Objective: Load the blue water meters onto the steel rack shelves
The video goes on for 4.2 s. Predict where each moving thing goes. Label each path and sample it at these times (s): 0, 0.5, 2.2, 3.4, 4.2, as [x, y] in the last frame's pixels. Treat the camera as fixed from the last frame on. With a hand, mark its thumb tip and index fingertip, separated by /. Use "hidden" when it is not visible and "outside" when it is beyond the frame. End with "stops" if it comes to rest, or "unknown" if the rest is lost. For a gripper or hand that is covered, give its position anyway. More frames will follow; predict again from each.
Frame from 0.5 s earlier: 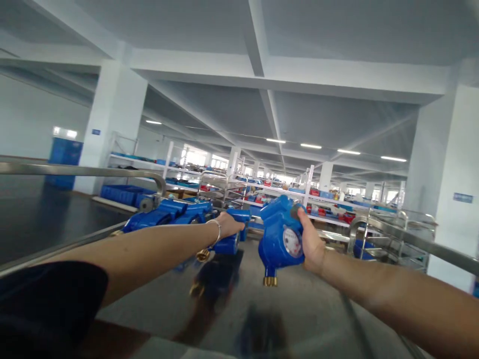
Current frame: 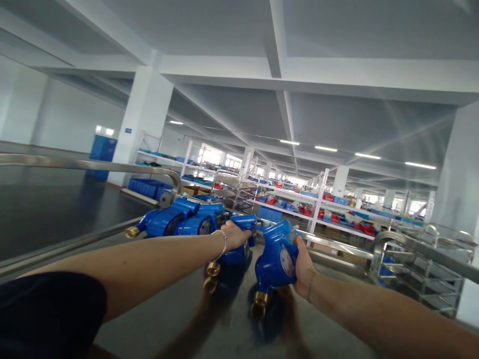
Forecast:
blue water meter: [198, 223] [198, 223] [207, 222] [199, 225] [212, 217]
blue water meter: [234, 244] [237, 243] [234, 240] [234, 240] [243, 237]
blue water meter: [277, 259] hidden [266, 248] [271, 244] [272, 246]
left hand: [245, 229]/[235, 227] [251, 242]/[236, 226] [216, 225]/[212, 220] [219, 228]/[220, 214] [232, 248]/[244, 224]

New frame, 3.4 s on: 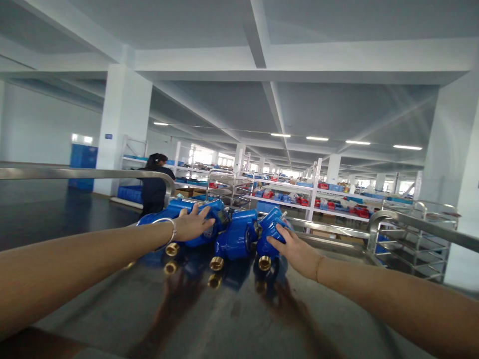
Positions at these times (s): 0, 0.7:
blue water meter: [196, 225] [209, 216]
left hand: [217, 226]/[216, 212] [233, 244]/[242, 220]

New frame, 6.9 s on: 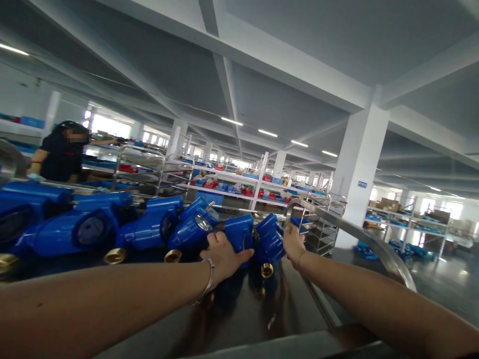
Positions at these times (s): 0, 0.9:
left hand: [250, 248]/[224, 238] [240, 257]/[241, 227]
right hand: [271, 235]/[275, 227] [267, 258]/[269, 233]

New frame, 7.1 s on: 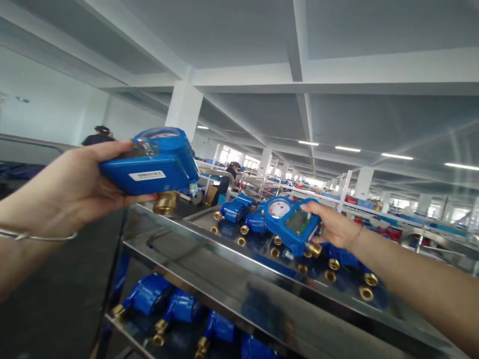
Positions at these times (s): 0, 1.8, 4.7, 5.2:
blue water meter: hidden [137, 200] [196, 230] hidden
blue water meter: [292, 223] [198, 217] [225, 246] hidden
right hand: [301, 207]/[301, 209] [208, 211]/[201, 197] [287, 293]/[295, 274] unknown

